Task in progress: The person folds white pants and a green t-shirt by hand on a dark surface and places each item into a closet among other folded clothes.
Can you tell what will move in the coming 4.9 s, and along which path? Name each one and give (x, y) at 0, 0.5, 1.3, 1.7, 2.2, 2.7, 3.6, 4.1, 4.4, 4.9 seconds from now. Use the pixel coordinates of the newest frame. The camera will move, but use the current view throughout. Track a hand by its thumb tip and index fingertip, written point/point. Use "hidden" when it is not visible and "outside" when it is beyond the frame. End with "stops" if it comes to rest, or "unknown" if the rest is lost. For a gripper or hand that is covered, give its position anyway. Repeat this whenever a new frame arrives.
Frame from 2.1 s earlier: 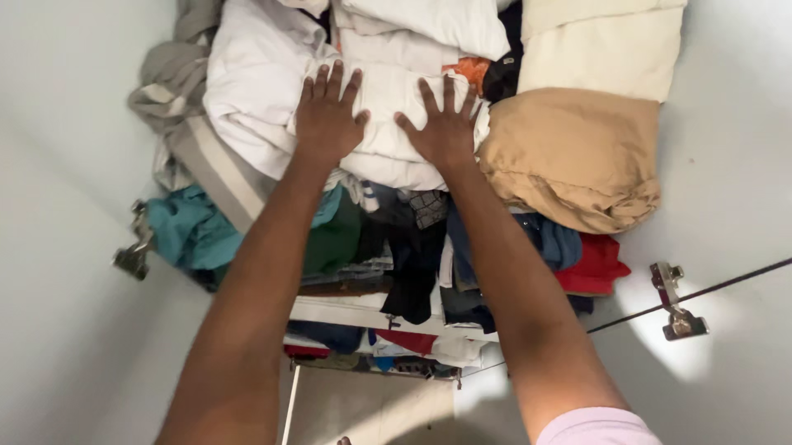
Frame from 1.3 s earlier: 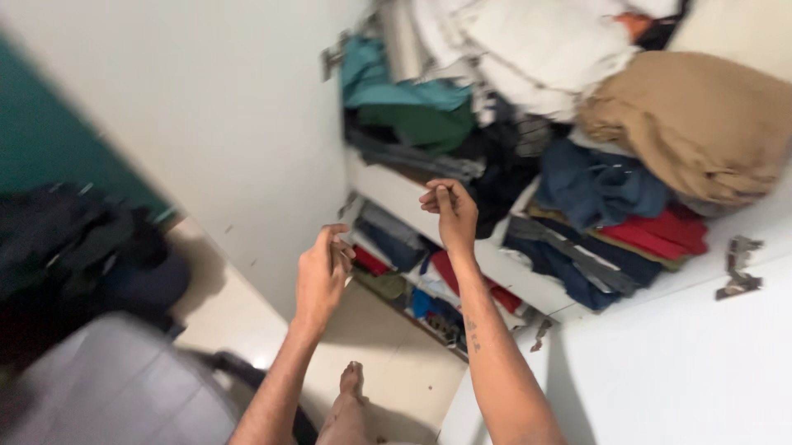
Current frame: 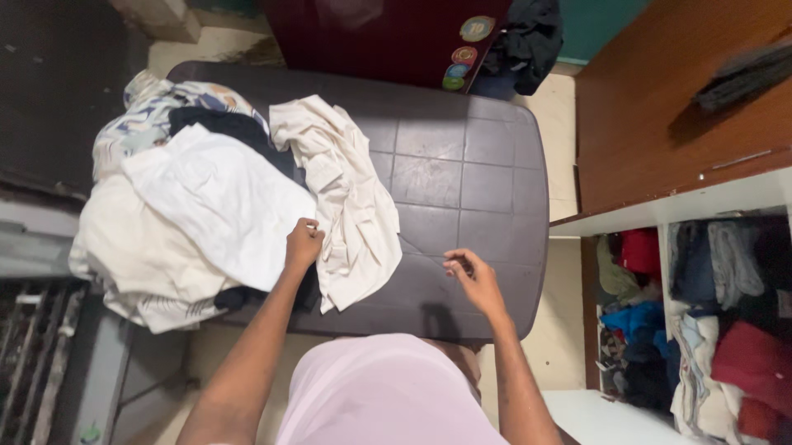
off-white long-sleeved collared shirt: (349, 204) (336, 198) (460, 260) (455, 265) (463, 279) (489, 291) (539, 298) (582, 289) (587, 319) (589, 370)
left hand: (321, 231)/(312, 222) (333, 206)/(327, 193) (389, 243)/(388, 213) (382, 204)/(393, 207) (373, 193)/(381, 194) (435, 229)/(438, 211) (416, 157)/(411, 163) (443, 253)/(460, 218) (424, 116)/(438, 128) (485, 90)/(452, 102)
right hand: (453, 263)/(448, 257) (444, 268)/(443, 261) (469, 225)/(430, 222) (483, 204)/(435, 211) (469, 250)/(464, 225) (473, 209)/(462, 203) (576, 175)/(550, 186) (685, 113)/(618, 133) (533, 223)/(579, 155) (459, 205)/(470, 139)

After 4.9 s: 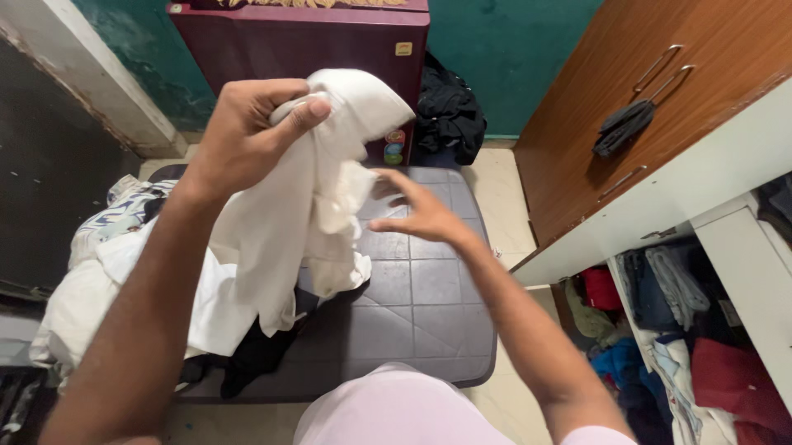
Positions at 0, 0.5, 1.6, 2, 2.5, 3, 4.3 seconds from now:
off-white long-sleeved collared shirt: (303, 198) (331, 187) (340, 219) (346, 233) (487, 214) (552, 259) (445, 246)
left hand: (324, 107)/(312, 124) (240, 89)/(221, 104) (224, 181)/(243, 153) (265, 182)/(278, 168) (468, 311)/(452, 286) (579, 396)/(581, 333) (460, 146)/(458, 170)
right hand: (374, 229)/(374, 175) (446, 142)/(435, 151) (423, 186)/(408, 142) (408, 177)/(402, 165) (475, 138)/(461, 153) (682, 118)/(648, 142) (502, 220)/(489, 199)

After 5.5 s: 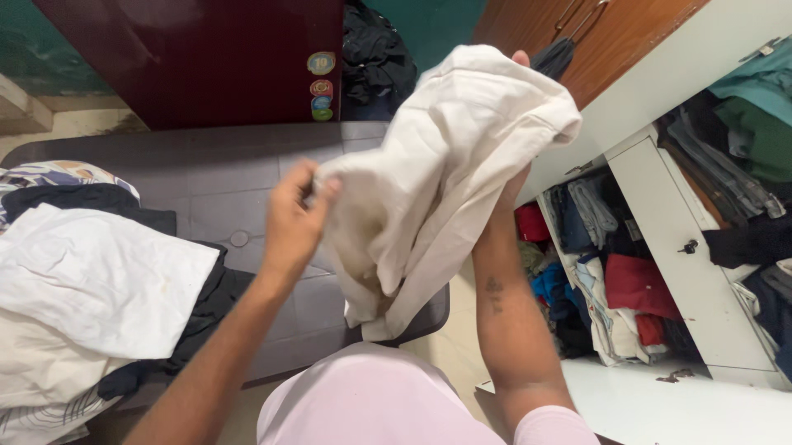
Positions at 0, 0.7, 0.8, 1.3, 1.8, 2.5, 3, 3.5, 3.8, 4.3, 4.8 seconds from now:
off-white long-sleeved collared shirt: (427, 179) (447, 150) (448, 157) (392, 171) (403, 157) (388, 147) (381, 164) (315, 166) (327, 206) (272, 314) (290, 230)
left hand: (341, 179)/(339, 188) (418, 219)/(417, 200) (431, 225)/(424, 201) (314, 198)/(356, 172) (340, 154)/(345, 133) (264, 143)/(264, 132) (234, 143)/(226, 150) (122, 226)/(119, 229) (74, 328)/(93, 315) outside/(28, 353) (132, 227)/(122, 226)
right hand: (517, 125)/(510, 77) (492, 93)/(485, 60) (494, 95)/(488, 63) (511, 84)/(498, 38) (467, 35)/outside (480, 67)/(526, 90) (488, 67)/(538, 98) (460, 50)/(493, 100) (521, 79)/(540, 120) (490, 143)/(508, 176) (356, 136)/(364, 136)

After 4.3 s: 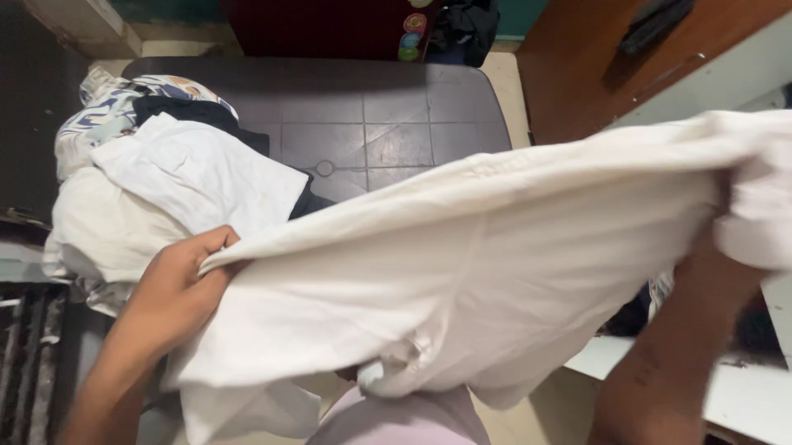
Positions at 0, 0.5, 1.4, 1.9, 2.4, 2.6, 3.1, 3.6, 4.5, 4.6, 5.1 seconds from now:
off-white long-sleeved collared shirt: (458, 272) (424, 196) (425, 203) (446, 188) (448, 217) (439, 219) (439, 210) (432, 217) (431, 201) (438, 204) (426, 203)
left hand: (233, 269)/(259, 262) (292, 169)/(282, 167) (268, 193)/(243, 190) (302, 173)/(307, 174) (348, 258)/(320, 261) (333, 249)/(317, 244) (233, 230)/(235, 226) (266, 199)/(250, 208) (265, 192)/(258, 184) (265, 191)/(260, 186) (239, 204)/(232, 197)
right hand: (711, 138)/(723, 177) (501, 111)/(511, 113) (404, 197)/(407, 175) (317, 235)/(325, 166) (423, 164)/(413, 163) (429, 158)/(414, 158) (430, 155)/(413, 153) (423, 163)/(410, 161) (306, 173)/(318, 177) (270, 183)/(297, 168) (347, 187)/(359, 170)

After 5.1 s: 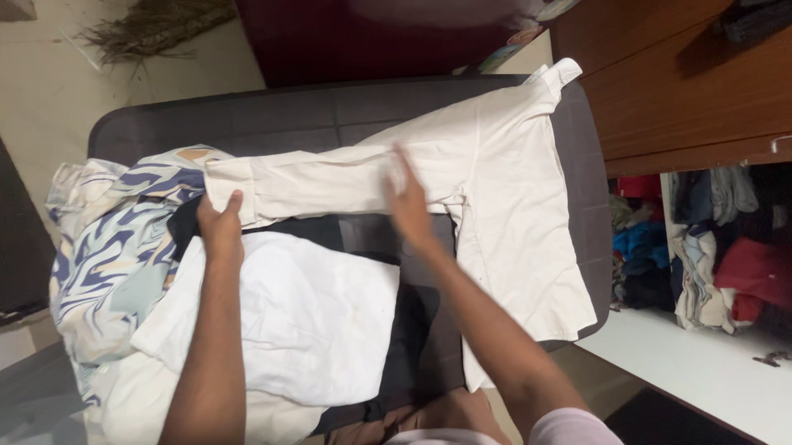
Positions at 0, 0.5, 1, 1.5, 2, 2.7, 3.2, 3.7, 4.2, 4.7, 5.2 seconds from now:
off-white long-sleeved collared shirt: (489, 192) (497, 195) (475, 220) (462, 210) (464, 209) (475, 239) (471, 204) (470, 210) (472, 285) (450, 250) (445, 284)
left hand: (239, 194)/(227, 182) (326, 179)/(315, 156) (510, 335)/(507, 328) (431, 309)/(404, 304) (467, 331)/(453, 318) (432, 330)/(450, 337) (455, 301)/(439, 264) (430, 293)/(439, 281) (433, 324)/(425, 306) (423, 269)/(419, 243) (438, 335)/(442, 320)
right hand: (388, 176)/(399, 147) (421, 168)/(414, 149) (549, 300)/(509, 291) (520, 298)/(523, 278) (525, 285)/(542, 282) (550, 313)/(539, 299) (523, 291)/(520, 265) (525, 286)/(514, 274) (534, 302)/(529, 290) (515, 249)/(526, 235) (463, 310)/(447, 297)

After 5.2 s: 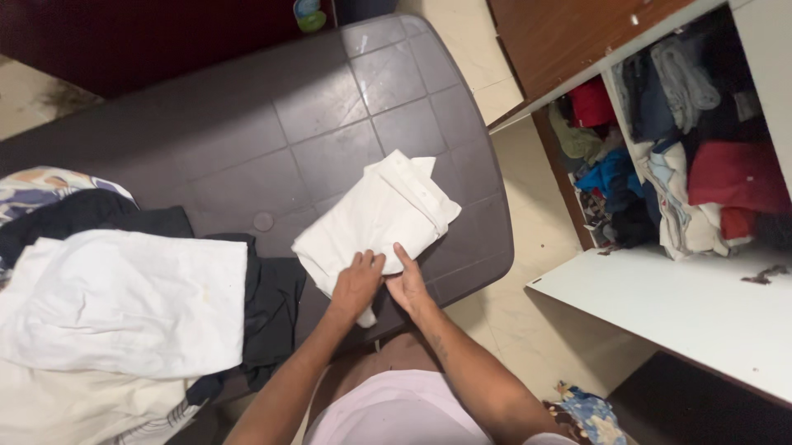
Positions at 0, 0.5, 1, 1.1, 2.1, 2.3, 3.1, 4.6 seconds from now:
off-white long-sleeved collared shirt: (375, 225) (373, 334) (463, 421) (501, 424) outside outside hidden hidden
left hand: (378, 277)/(378, 261) (309, 323)/(305, 302) (423, 428)/(426, 366) (451, 437)/(481, 397) outside outside unknown
right hand: (397, 246)/(387, 239) (417, 350)/(395, 327) (495, 437)/(509, 380) outside/(543, 399) outside outside unknown

